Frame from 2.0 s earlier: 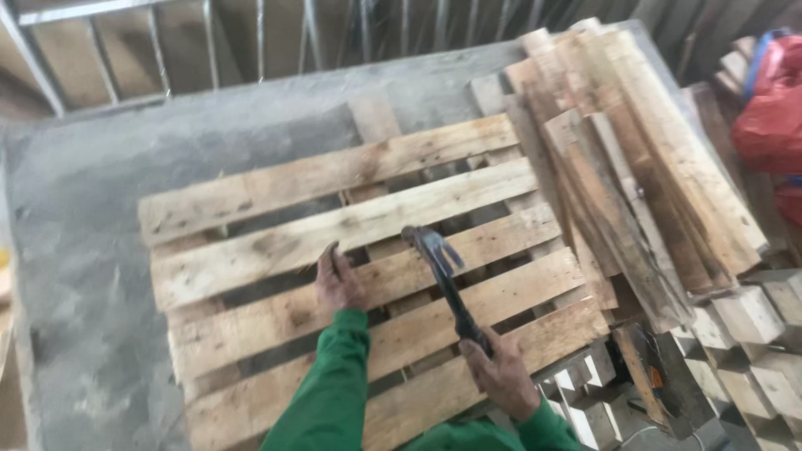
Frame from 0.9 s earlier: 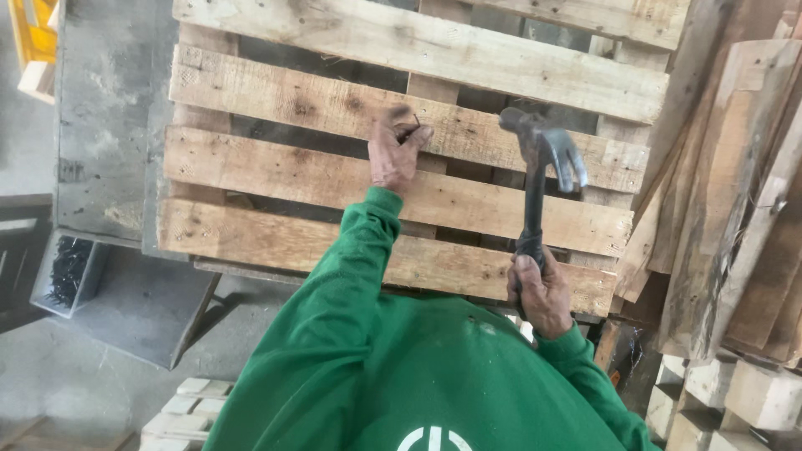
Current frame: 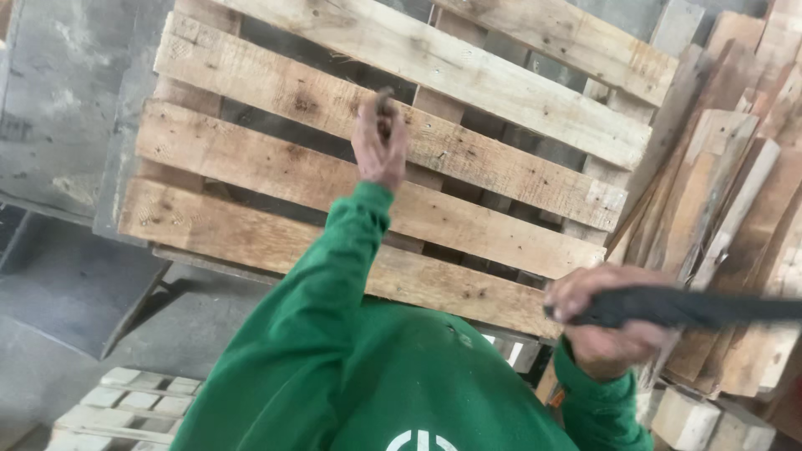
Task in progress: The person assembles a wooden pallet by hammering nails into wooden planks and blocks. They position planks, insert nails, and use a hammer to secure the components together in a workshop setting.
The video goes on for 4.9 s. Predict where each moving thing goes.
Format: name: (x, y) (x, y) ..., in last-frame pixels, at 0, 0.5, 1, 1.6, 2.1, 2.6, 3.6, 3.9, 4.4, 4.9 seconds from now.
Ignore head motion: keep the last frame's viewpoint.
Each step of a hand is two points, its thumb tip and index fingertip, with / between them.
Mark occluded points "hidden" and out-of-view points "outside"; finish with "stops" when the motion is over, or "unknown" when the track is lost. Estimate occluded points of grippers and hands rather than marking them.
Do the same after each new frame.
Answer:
claw hammer with black handle: (702, 308) (728, 317) (678, 236) (539, 246) (524, 303) (490, 300) (622, 442) (504, 297) (483, 293) (549, 340)
handful of nails: (383, 118) (377, 94) (370, 91) (390, 128) (462, 210) (481, 217) (466, 199) (459, 175) (448, 183) (458, 178)
left hand: (400, 112)/(395, 93) (382, 84)/(379, 80) (381, 80)/(383, 85) (358, 90)/(381, 103) (466, 196)/(473, 195) (487, 195)/(487, 213) (473, 206)/(483, 193) (457, 176)/(466, 164) (453, 181)/(458, 178) (462, 173)/(467, 172)
right hand: (635, 321)/(607, 282) (728, 300)/(693, 275) (640, 284)/(620, 274) (512, 311)/(505, 305) (486, 351)/(474, 358) (461, 349)/(448, 357) (579, 445)/(549, 409) (477, 355)/(461, 357) (475, 344)/(461, 340) (497, 345)/(484, 338)

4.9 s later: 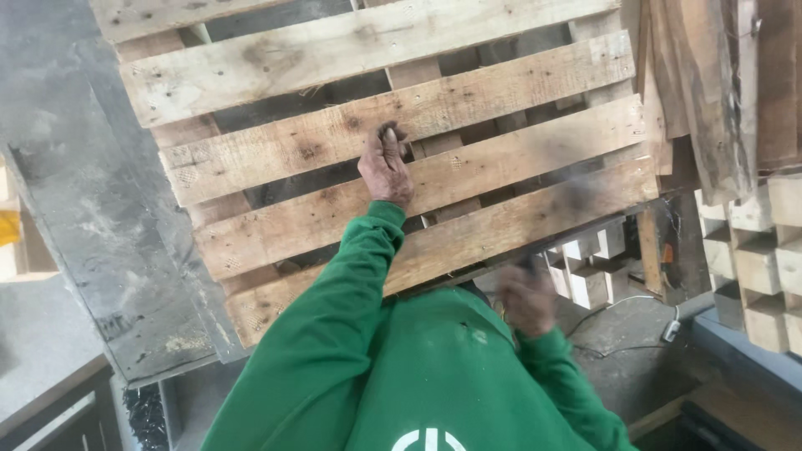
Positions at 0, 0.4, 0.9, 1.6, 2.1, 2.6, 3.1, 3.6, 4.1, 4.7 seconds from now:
claw hammer with black handle: (558, 219) (499, 189) (524, 195) (530, 175) (618, 154) (763, 199) (528, 157) (515, 168) (559, 191) (557, 206)
handful of nails: (390, 135) (403, 138) (432, 150) (416, 157) (413, 167) (384, 179) (385, 176) (410, 194) (410, 196) (426, 203)
left hand: (389, 129)/(394, 123) (397, 126)/(399, 123) (430, 144)/(432, 141) (441, 152)/(435, 143) (425, 166)/(417, 147) (379, 175)/(380, 161) (389, 174)/(377, 162) (423, 187)/(421, 180) (422, 188)/(412, 183) (448, 191)/(439, 184)
right hand: (514, 254)/(503, 254) (508, 244)/(501, 256) (534, 242)/(536, 252) (558, 236)/(551, 240) (604, 247)/(581, 239) (638, 221)/(609, 225) (557, 234)/(549, 223) (535, 222)/(533, 230) (588, 249)/(575, 251) (583, 268)/(574, 268)

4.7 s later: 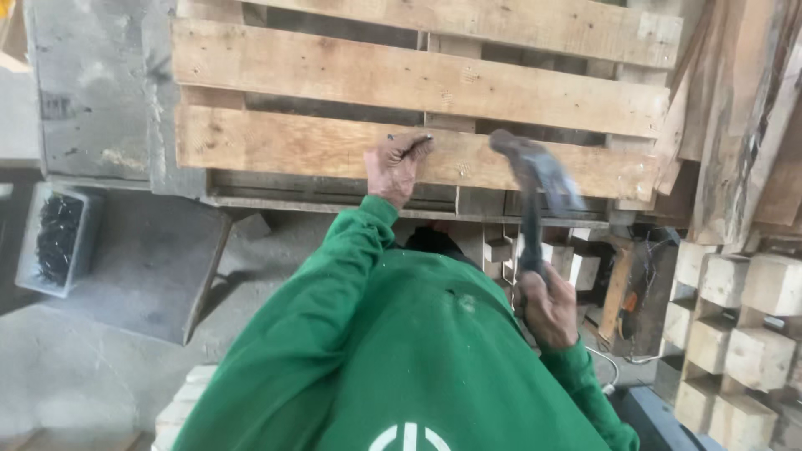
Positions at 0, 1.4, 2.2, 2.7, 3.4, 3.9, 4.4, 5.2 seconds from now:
claw hammer with black handle: (531, 207) (498, 178) (761, 240) outside (525, 189) (489, 211) (457, 230) (162, 254)
handful of nails: (406, 144) (415, 142) (351, 115) (359, 109) (377, 112) (440, 208) hidden hidden
left hand: (433, 141)/(427, 130) (442, 146)/(438, 137) (359, 106)/(355, 95) (359, 107)/(357, 94) (381, 106)/(383, 99) (434, 187)/(445, 192) (364, 233)/(375, 231) (80, 262)/(83, 256)
right hand: (530, 276)/(522, 276) (507, 237)/(505, 248) (647, 268)/(607, 233) (778, 198)/(735, 181) (504, 253)/(495, 253) (508, 270)/(503, 273) (482, 279)/(489, 263) (172, 274)/(182, 256)

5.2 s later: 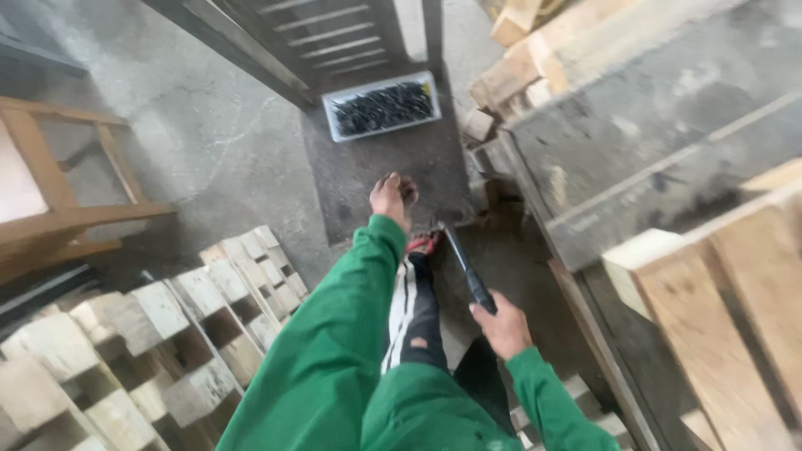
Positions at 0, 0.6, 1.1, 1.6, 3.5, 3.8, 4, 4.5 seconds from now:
claw hammer with black handle: (466, 266) (430, 219) (465, 198) stops
wooden pallet: (727, 326) (727, 326) (727, 326) outside outside outside outside (787, 253)
left hand: (394, 174)/(398, 170) (436, 257)/(434, 245) outside outside unknown
right hand: (472, 304)/(481, 291) (470, 249)/(473, 234) outside outside outside unknown

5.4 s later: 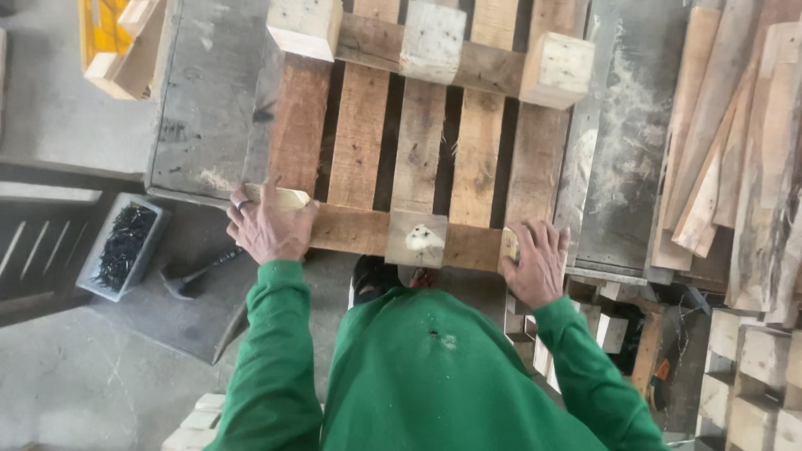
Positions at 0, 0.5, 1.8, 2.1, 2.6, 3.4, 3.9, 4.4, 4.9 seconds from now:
claw hammer with black handle: (198, 273) (198, 273) (219, 332) (233, 349) (383, 332) (355, 308) (397, 304) (409, 285) (343, 282)
wooden pallet: (426, 106) (438, 123) (513, 147) (513, 147) (513, 147) (453, 196) (442, 201) stops
left hand: (315, 208)/(272, 178) (305, 189)/(257, 159) (248, 318)/(267, 326) (266, 337)/(273, 340) (301, 218)/(299, 219) (330, 161)/(325, 169) (323, 162)/(321, 165) stops
right hand: (504, 259)/(510, 221) (499, 246)/(497, 226) (262, 321)/(240, 307) (275, 356)/(278, 338) (387, 356)/(389, 359) (385, 336)/(396, 332) (390, 337)/(397, 333) (423, 299)/(410, 309) (375, 299)/(359, 314)

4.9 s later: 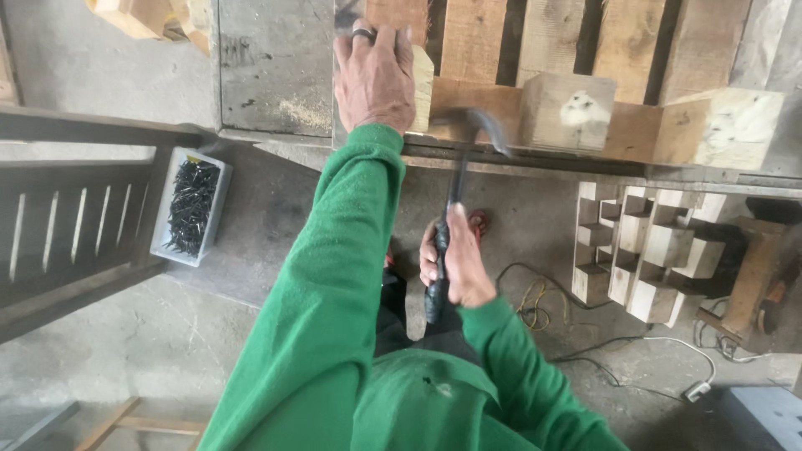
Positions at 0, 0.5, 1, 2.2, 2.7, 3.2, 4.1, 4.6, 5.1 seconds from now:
claw hammer with black handle: (457, 182) (454, 172) (490, 191) (712, 188) (590, 194) (619, 199) (632, 193) (645, 185) outside
wooden pallet: (558, 75) (553, 68) (550, 70) (558, 63) (559, 71) (562, 71) (573, 44) outside outside
left hand: (403, 31)/(391, 50) (404, 30)/(391, 43) (383, 18)/(370, 20) (606, 60)/(574, 73) (598, 61)/(570, 69) (600, 65)/(569, 75) (604, 65)/(580, 76) (611, 62)/(589, 70) outside
right hand: (471, 210)/(449, 230) (457, 207)/(451, 229) (491, 232)/(481, 247) (665, 230)/(632, 228) (593, 224)/(585, 236) (627, 238)/(650, 248) (642, 219)/(617, 236) (646, 212)/(629, 232) outside

